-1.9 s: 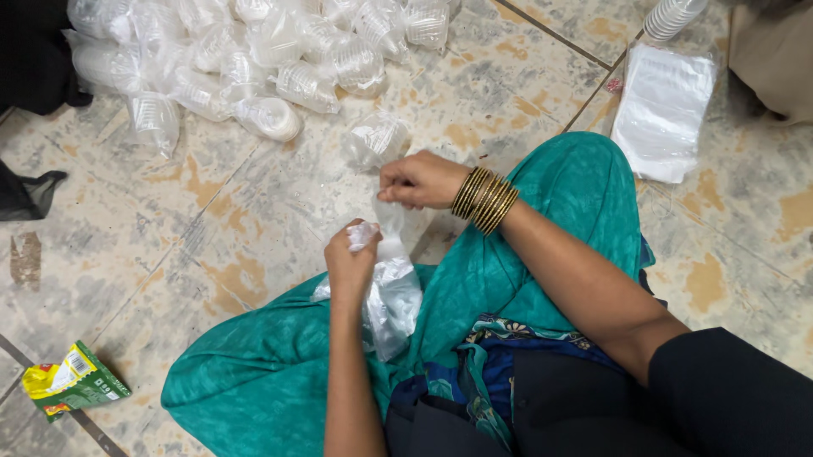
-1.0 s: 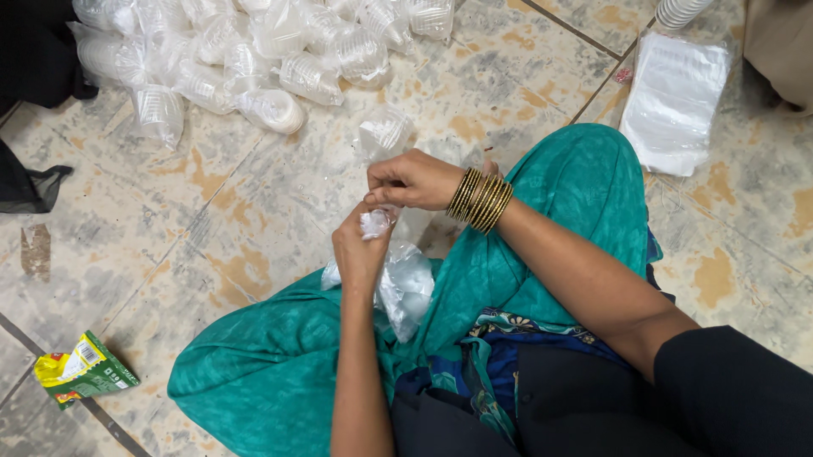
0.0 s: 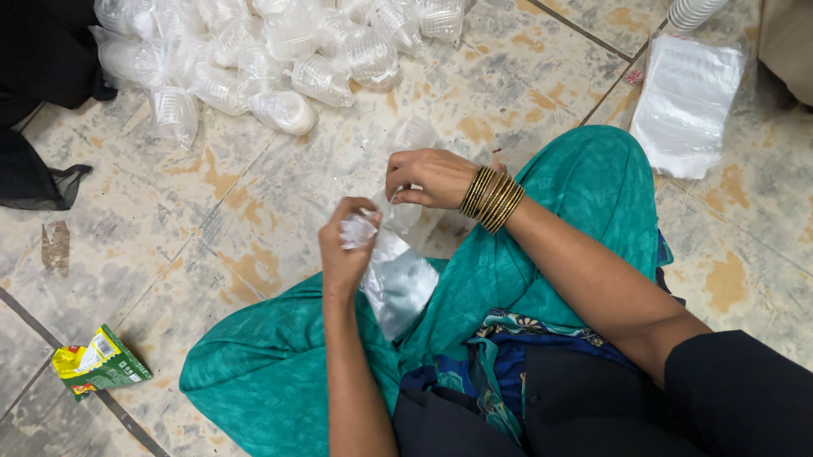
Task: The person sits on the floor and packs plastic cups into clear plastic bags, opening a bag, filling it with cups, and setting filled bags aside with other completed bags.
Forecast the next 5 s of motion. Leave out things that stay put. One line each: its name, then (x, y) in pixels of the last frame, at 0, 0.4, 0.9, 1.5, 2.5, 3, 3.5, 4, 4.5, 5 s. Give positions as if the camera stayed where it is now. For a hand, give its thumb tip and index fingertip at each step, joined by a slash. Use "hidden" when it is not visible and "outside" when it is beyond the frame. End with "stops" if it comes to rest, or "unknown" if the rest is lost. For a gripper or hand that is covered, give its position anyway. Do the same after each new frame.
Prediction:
bunch of empty clear plastic bags: (396, 279) (395, 292) (397, 285) (382, 274) (379, 281) (385, 280) (382, 274) (364, 252) (376, 304) (382, 277)
clear bag of plastic cups: (403, 215) (401, 209) (403, 206) (386, 192) (403, 215) (404, 211) (425, 220) (375, 218) (410, 253) (405, 221)
left hand: (379, 215)/(369, 205) (386, 228)/(383, 214) (398, 221)/(391, 201) (371, 215)/(355, 209) (370, 223)/(363, 213) (378, 222)/(360, 220) (352, 250)/(366, 209) (331, 223)/(335, 211) (344, 250)/(353, 236) (351, 210)/(350, 217)
right hand: (399, 201)/(395, 198) (392, 193)/(388, 190) (404, 189)/(400, 185) (405, 163)/(402, 159) (389, 189)/(390, 184) (405, 193)/(388, 171) (420, 205)/(419, 203) (385, 179)/(384, 183) (405, 192)/(398, 199) (401, 189)/(399, 186)

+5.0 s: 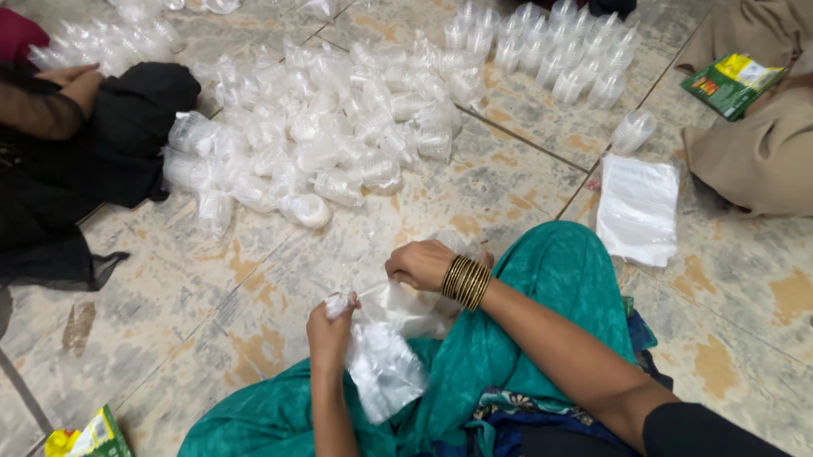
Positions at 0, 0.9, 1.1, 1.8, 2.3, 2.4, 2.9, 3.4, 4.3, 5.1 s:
bunch of empty clear plastic bags: (380, 364) (390, 350) (391, 347) (382, 339) (394, 342) (396, 349) (388, 339) (381, 345) (385, 348) (394, 347)
clear bag of plastic cups: (403, 308) (412, 313) (417, 311) (397, 317) (404, 317) (405, 317) (412, 316) (408, 324) (409, 314) (409, 316)
left hand: (353, 298)/(352, 305) (371, 303)/(373, 299) (371, 301)/(365, 297) (358, 309)/(356, 288) (360, 289)/(358, 287) (357, 289)/(355, 288) (357, 287)/(351, 289) (356, 298)/(355, 295) (363, 295)/(357, 294) (372, 306)/(370, 291)
right hand: (398, 278)/(397, 276) (377, 290)/(375, 286) (377, 292)/(367, 278) (370, 294)/(368, 285) (374, 290)/(375, 277) (371, 295)/(372, 282) (375, 286)/(378, 281) (386, 304)/(386, 297) (374, 293)/(369, 276) (379, 294)/(381, 285)

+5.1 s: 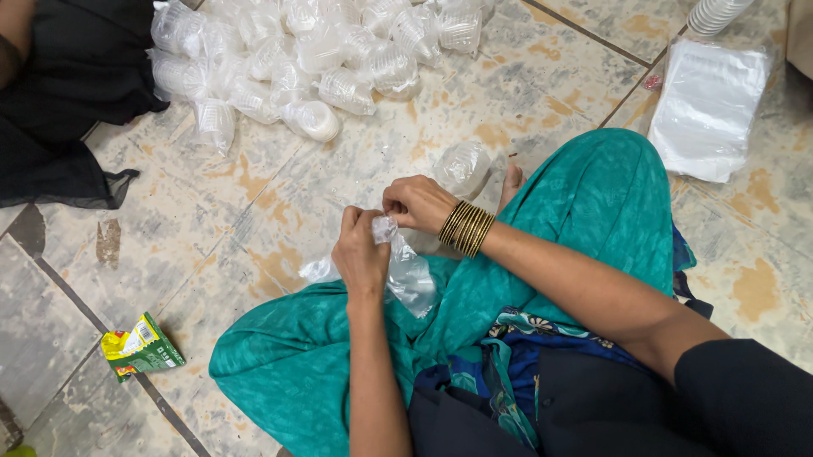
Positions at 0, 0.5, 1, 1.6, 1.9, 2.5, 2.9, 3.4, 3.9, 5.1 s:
bunch of empty clear plastic bags: (405, 272) (401, 266) (406, 270) (396, 261) (405, 254) (399, 273) (401, 249) (402, 240) stops
clear bag of plastic cups: (420, 241) (423, 242) (426, 243) (399, 206) (399, 206) (399, 206) (415, 211) (416, 209) (410, 208) (420, 218)
flat white pack of plastic bags: (708, 110) (708, 110) (708, 110) (710, 91) (687, 88) (195, 138) (162, 142) (162, 142) hidden hidden
left hand: (382, 230)/(380, 215) (375, 213)/(370, 212) (381, 221)/(369, 216) (369, 212)/(365, 208) (385, 206)/(383, 203) (387, 214)/(383, 209) (376, 195)/(376, 193) (379, 195)/(372, 190) (369, 190)/(361, 188) (379, 194)/(370, 185)
right hand: (390, 218)/(392, 208) (390, 215)/(387, 208) (388, 220)/(389, 210) (675, 120)/(775, 85) (707, 98)/(708, 106) (332, 150)/(323, 135) (382, 196)/(374, 184) (379, 187)/(374, 186) (382, 182)/(377, 179) (377, 186)/(370, 183)

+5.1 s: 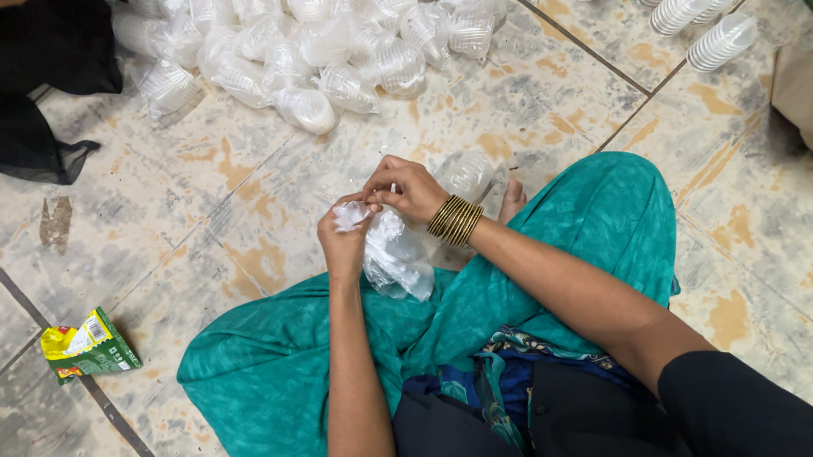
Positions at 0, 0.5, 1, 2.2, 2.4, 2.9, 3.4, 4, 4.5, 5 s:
bunch of empty clear plastic bags: (394, 258) (390, 259) (387, 257) (389, 264) (390, 262) (395, 265) (404, 270) (400, 271) (403, 270) (407, 269)
left hand: (375, 207)/(366, 195) (359, 206)/(356, 202) (358, 206)/(351, 205) (359, 217)/(358, 212) (358, 216)/(360, 211) (358, 216)/(351, 211) (371, 218)/(370, 184) (359, 226)/(368, 203) (369, 221)/(375, 200) (371, 219)/(373, 189)
right hand: (375, 199)/(367, 194) (368, 224)/(369, 202) (370, 214)/(369, 204) (379, 235)/(366, 213) (374, 228)/(368, 219) (384, 204)/(382, 198) (390, 209)/(388, 202) stops

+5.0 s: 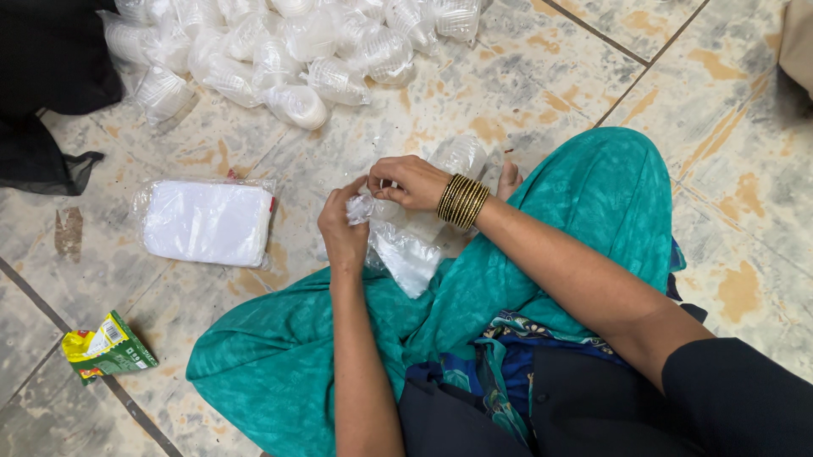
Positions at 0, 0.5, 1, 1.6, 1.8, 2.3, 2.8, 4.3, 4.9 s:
bunch of empty clear plastic bags: (403, 256) (394, 242) (398, 247) (395, 246) stops
clear bag of plastic cups: (409, 221) (388, 204) (384, 197) (380, 201) (380, 208) (378, 192) (382, 200) (385, 206) (387, 216)
left hand: (364, 208)/(363, 177) (358, 195)/(352, 190) (369, 194)/(355, 194) (359, 194)/(357, 192) (355, 194)/(354, 193) (358, 201)/(352, 196) (367, 198)/(357, 189) (364, 203)/(356, 198) (360, 197)/(356, 200)
right hand: (380, 197)/(380, 189) (386, 183)/(383, 177) (384, 174)/(383, 168) (373, 177)/(369, 164) (374, 197)/(369, 184) (382, 171)/(384, 165) (381, 183)/(380, 176) (372, 190)/(373, 185) (379, 204)/(379, 190)

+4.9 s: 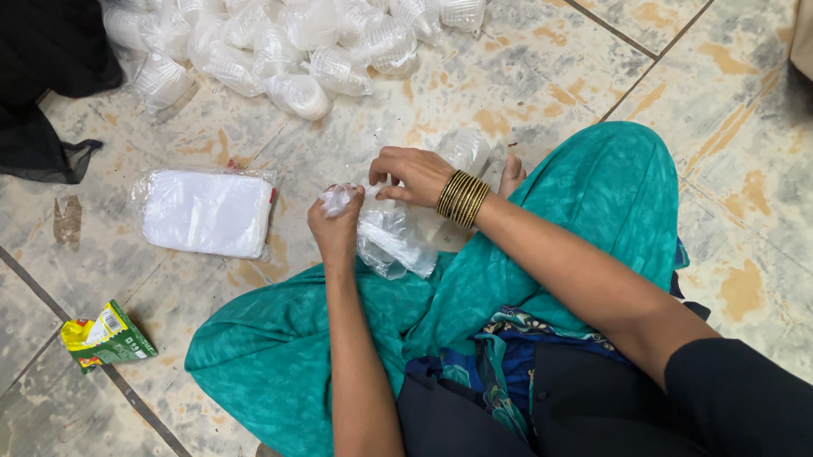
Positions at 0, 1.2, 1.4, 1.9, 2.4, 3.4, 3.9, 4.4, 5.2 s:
bunch of empty clear plastic bags: (391, 241) (393, 259) (394, 258) (397, 264) (405, 265) (396, 241) (374, 207) (379, 205) (387, 255)
clear bag of plastic cups: (387, 208) (399, 215) (401, 216) (405, 222) (408, 232) (401, 207) outside hidden hidden
clear bag of plastic cups: (462, 151) (462, 151) (462, 151) (462, 151) (462, 151) (462, 151) (462, 151) (390, 147) (374, 155)
left hand: (360, 189)/(356, 191) (359, 205)/(358, 198) (368, 200)/(368, 199) (364, 203)/(360, 200) (364, 217)/(365, 202) (359, 192)/(351, 192) (342, 190)/(322, 168) (351, 194)/(331, 155) (358, 196)/(361, 191)
right hand: (379, 196)/(380, 181) (380, 220)/(367, 211) (372, 190)/(365, 184) (375, 202)/(366, 183) (379, 205)/(379, 196) (389, 190)/(397, 184) (405, 28)/(409, 1) (396, 167)/(397, 138) (384, 174)/(360, 130)

